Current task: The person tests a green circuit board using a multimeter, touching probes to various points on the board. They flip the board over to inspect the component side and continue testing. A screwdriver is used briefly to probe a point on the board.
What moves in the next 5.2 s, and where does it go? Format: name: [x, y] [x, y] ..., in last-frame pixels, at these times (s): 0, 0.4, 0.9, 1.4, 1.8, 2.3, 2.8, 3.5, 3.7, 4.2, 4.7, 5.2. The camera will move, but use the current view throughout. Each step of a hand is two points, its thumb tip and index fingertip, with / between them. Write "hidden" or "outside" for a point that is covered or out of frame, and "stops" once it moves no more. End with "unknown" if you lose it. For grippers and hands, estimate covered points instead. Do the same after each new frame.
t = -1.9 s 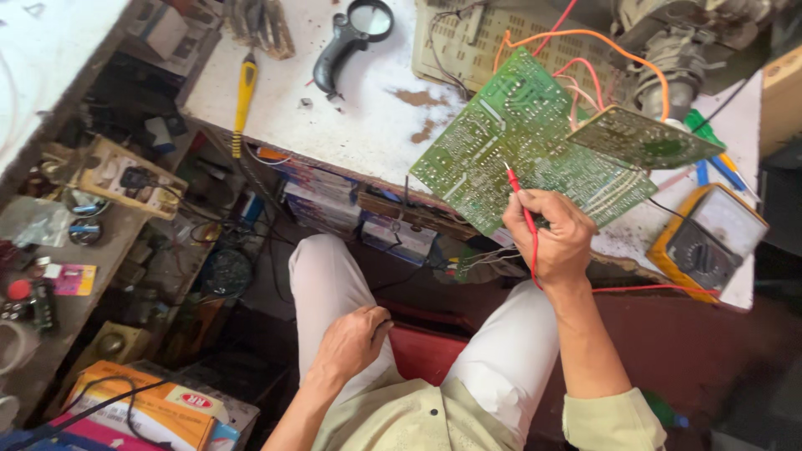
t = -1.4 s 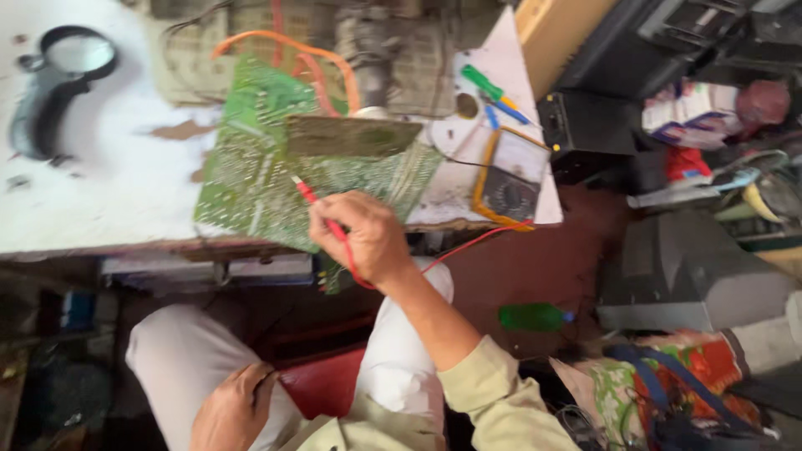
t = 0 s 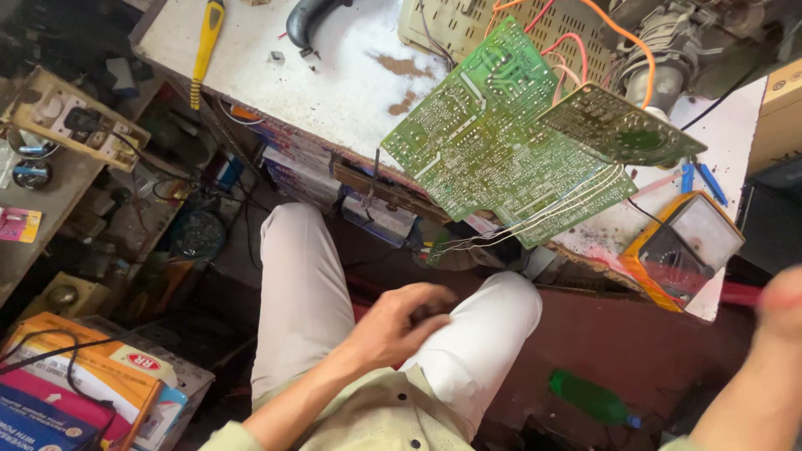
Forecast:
red multimeter probe: hidden [550, 293] [498, 231] [489, 190] [487, 182] [484, 185] [483, 185] [484, 185] [483, 184] [484, 185] [479, 187] [477, 187]
green-handled screwdriver: hidden [490, 303] [360, 227] [337, 216] [346, 216] [384, 224] [392, 216] [395, 211] [395, 204] [394, 196] [364, 193] [342, 187]
left hand: [448, 323]/[453, 297] [501, 332]/[502, 301] [350, 240]/[345, 215] [323, 220]/[316, 203] [338, 219]/[324, 201] [378, 226]/[365, 210] [393, 219]/[381, 202] [396, 218]/[388, 197] [393, 212]/[389, 191] [385, 207]/[387, 184] [375, 208]/[378, 182] [365, 209]/[369, 181]

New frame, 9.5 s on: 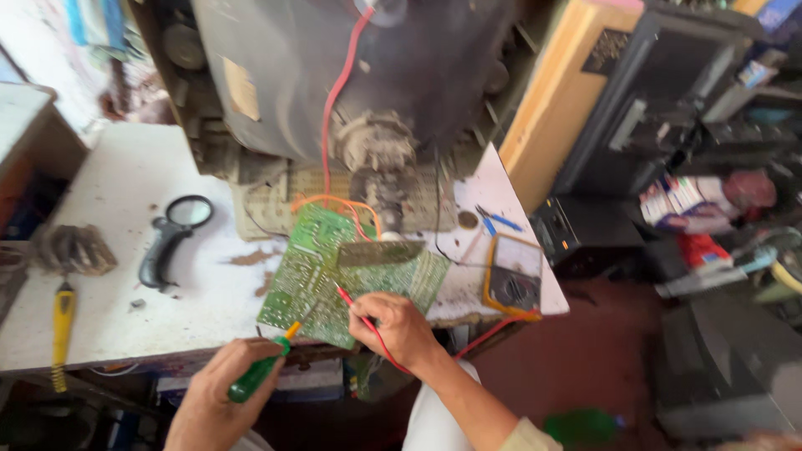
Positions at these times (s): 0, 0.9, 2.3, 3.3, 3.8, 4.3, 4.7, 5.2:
large green circuit board: [338, 278] [338, 278] [338, 278] [351, 294] [319, 337] [357, 372] [353, 356] [365, 331]
green-handled screwdriver: [277, 350] [239, 387] [237, 247] [218, 271] stops
left hand: [276, 371]/[273, 350] [247, 395]/[231, 388] [222, 245]/[228, 240] [287, 223]/[291, 221] [221, 302]/[211, 329] [258, 345]/[260, 341] [254, 339]/[253, 324] outside
right hand: [353, 319]/[358, 313] [351, 324]/[359, 322] [483, 361]/[482, 346] [419, 353]/[432, 338] [420, 400]/[427, 397] [429, 423]/[426, 418] [423, 426]/[409, 413] [440, 391]/[433, 390]

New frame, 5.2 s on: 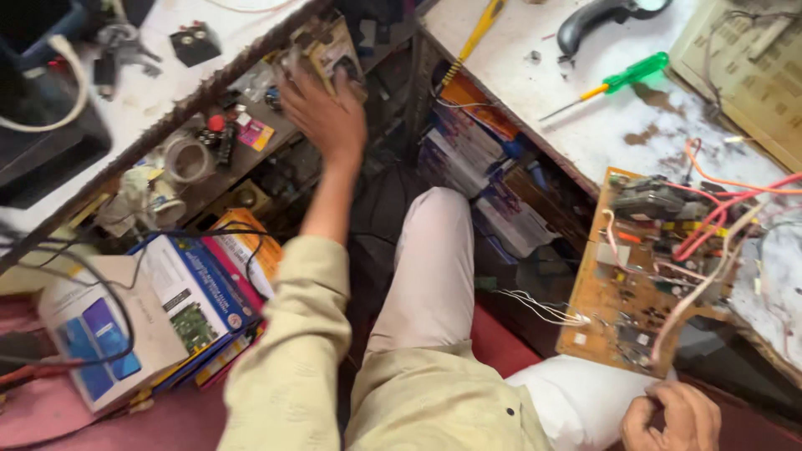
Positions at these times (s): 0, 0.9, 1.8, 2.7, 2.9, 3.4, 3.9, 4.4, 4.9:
large green circuit board: [645, 269] [609, 269] [626, 270] [623, 269] [626, 267] [623, 265] [630, 279] [720, 314] [766, 278]
left hand: [340, 70]/[295, 56] [561, 242]/[563, 218] [559, 252]/[570, 231] [557, 255]/[564, 234] [558, 254]/[564, 234] [557, 253]/[565, 235] [569, 267]/[577, 248] [612, 213]/[617, 194] [734, 164]/[771, 128]
right hand: [657, 390]/[655, 383] [661, 258]/[660, 245] [655, 254]/[645, 235] [649, 255]/[643, 234] [647, 254]/[640, 231] [651, 253]/[657, 247] [535, 362]/[569, 326] [712, 439]/[739, 419] outside

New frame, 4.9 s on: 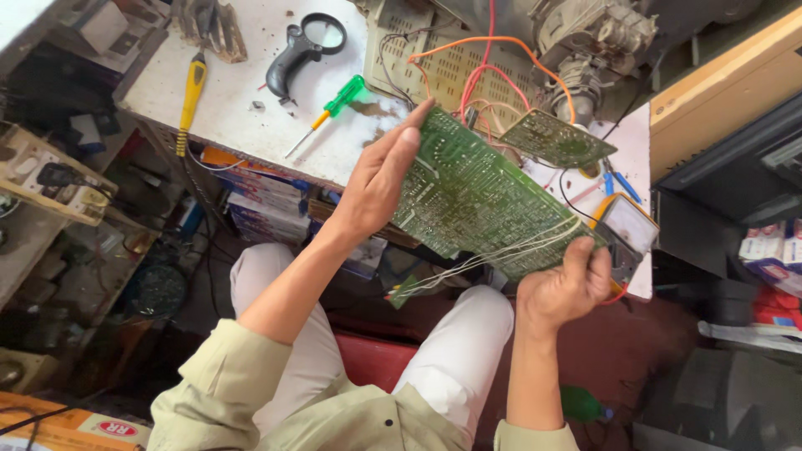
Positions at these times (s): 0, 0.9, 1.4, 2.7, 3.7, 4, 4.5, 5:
large green circuit board: [489, 200] [471, 167] [463, 162] [462, 165] stops
left hand: [412, 136]/[427, 103] [380, 159]/[393, 123] [198, 164]/[193, 149] [424, 82]/[444, 104] [430, 88]/[456, 110] [430, 89]/[461, 110] stops
right hand: [588, 237]/[576, 252] [561, 199]/[562, 190] [565, 245]/[566, 240] [502, 276]/[504, 270] [497, 275]/[499, 268] [489, 271]/[492, 264] [482, 269]/[485, 263] [483, 271]/[485, 263]

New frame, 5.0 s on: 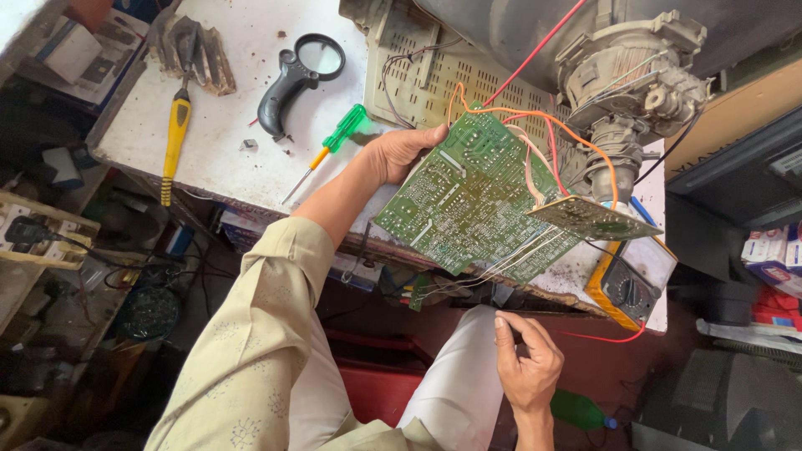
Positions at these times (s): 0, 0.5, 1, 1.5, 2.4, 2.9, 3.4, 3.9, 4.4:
large green circuit board: [474, 203] [475, 202] [473, 202] [477, 231] [490, 327] [491, 268] [474, 201] [489, 200] [491, 191]
left hand: [440, 127]/[474, 144] [441, 126]/[469, 142] [440, 129]/[467, 144] [403, 207]/[447, 180] [396, 338]/[483, 274] [402, 262]/[469, 191] [437, 134]/[464, 149] [454, 125]/[475, 141] [448, 117]/[476, 136]
right hand: [499, 320]/[502, 311] [500, 321]/[502, 311] [520, 302]/[531, 287] [551, 303]/[552, 277] [596, 361]/[570, 298] [621, 318]/[579, 283] [562, 266]/[564, 260] [368, 283]/[362, 269] [194, 169]/[175, 149]

